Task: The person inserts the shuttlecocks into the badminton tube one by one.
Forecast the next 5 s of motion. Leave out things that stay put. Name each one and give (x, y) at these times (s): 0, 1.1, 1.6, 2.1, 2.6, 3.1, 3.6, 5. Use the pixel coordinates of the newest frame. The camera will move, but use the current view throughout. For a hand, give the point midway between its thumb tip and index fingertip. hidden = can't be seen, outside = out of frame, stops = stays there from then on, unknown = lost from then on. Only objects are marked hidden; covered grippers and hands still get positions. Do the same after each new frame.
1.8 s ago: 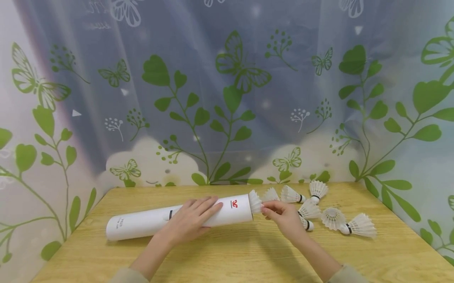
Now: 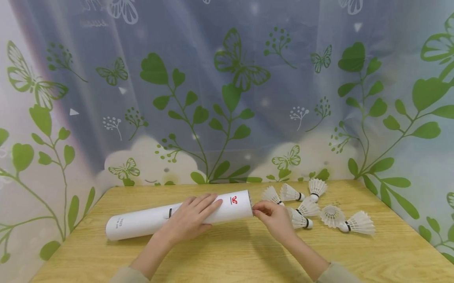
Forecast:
white feather shuttlecock: (299, 220) (299, 220) (299, 220) (299, 220) (294, 221) (289, 223) (286, 225) (266, 204)
right hand: (252, 207) (268, 200) (284, 198) (289, 204) (287, 208) (282, 212) (282, 211) (267, 195)

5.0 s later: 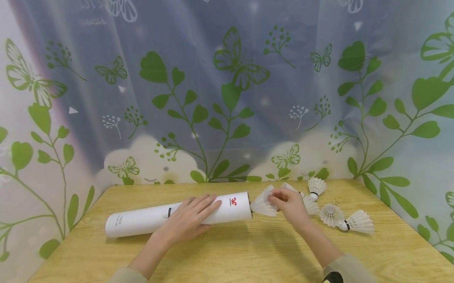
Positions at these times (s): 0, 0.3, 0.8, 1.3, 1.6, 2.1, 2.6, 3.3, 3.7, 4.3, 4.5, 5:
white feather shuttlecock: (264, 204) (260, 204) (257, 206) (254, 206) (252, 205) (251, 206) (251, 206) hidden hidden hidden hidden hidden
right hand: (266, 194) (259, 194) (258, 196) (257, 200) (254, 201) (251, 201) (250, 202) (250, 202) (258, 199) (283, 199) (294, 200) (327, 205)

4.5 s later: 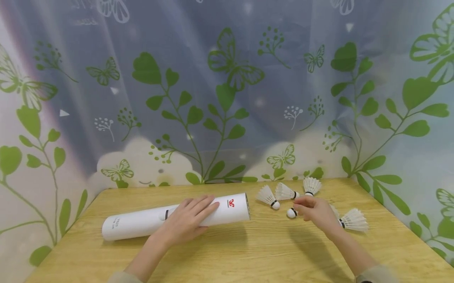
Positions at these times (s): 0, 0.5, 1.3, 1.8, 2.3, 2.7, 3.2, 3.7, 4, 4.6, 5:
white feather shuttlecock: (353, 221) (353, 221) (353, 221) (353, 223) (359, 223) (348, 213) (312, 207) (277, 205) (259, 203) (252, 205) (249, 204)
right hand: (290, 200) (322, 204) (351, 208) (351, 213) (357, 213) (345, 205) (314, 198) (283, 196) (267, 198) (253, 203) (254, 202)

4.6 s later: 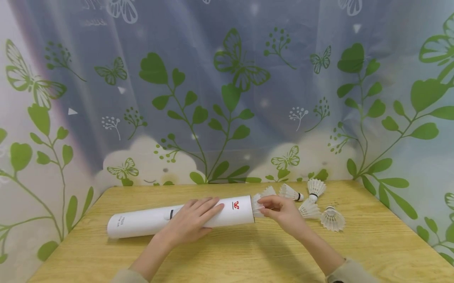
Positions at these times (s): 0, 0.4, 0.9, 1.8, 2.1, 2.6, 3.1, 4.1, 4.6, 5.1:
right hand: (257, 203) (258, 202) (257, 204) (250, 208) (250, 209) (254, 208) (279, 211) (333, 207) (333, 209) (333, 211)

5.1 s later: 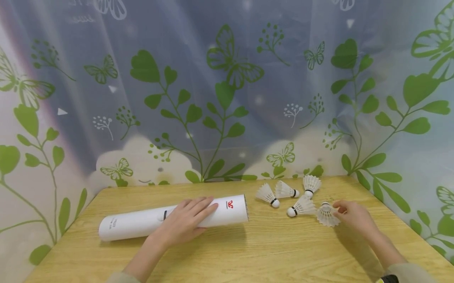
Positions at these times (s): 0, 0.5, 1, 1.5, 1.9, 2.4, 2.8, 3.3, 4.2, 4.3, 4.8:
white feather shuttlecock: (328, 215) (331, 215) (332, 215) (323, 218) (312, 218) (296, 215) (277, 208) (255, 206) (247, 203) stops
right hand: (329, 207) (334, 205) (334, 205) (325, 207) (313, 206) (298, 203) (281, 197) (258, 197) (249, 192) (249, 192) (245, 193)

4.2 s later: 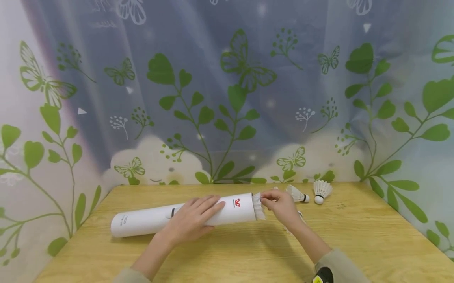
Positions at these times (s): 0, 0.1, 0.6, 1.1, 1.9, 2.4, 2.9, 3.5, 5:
right hand: (259, 195) (259, 195) (255, 196) (253, 197) (251, 198) (253, 196) (273, 196) (292, 211) (302, 213)

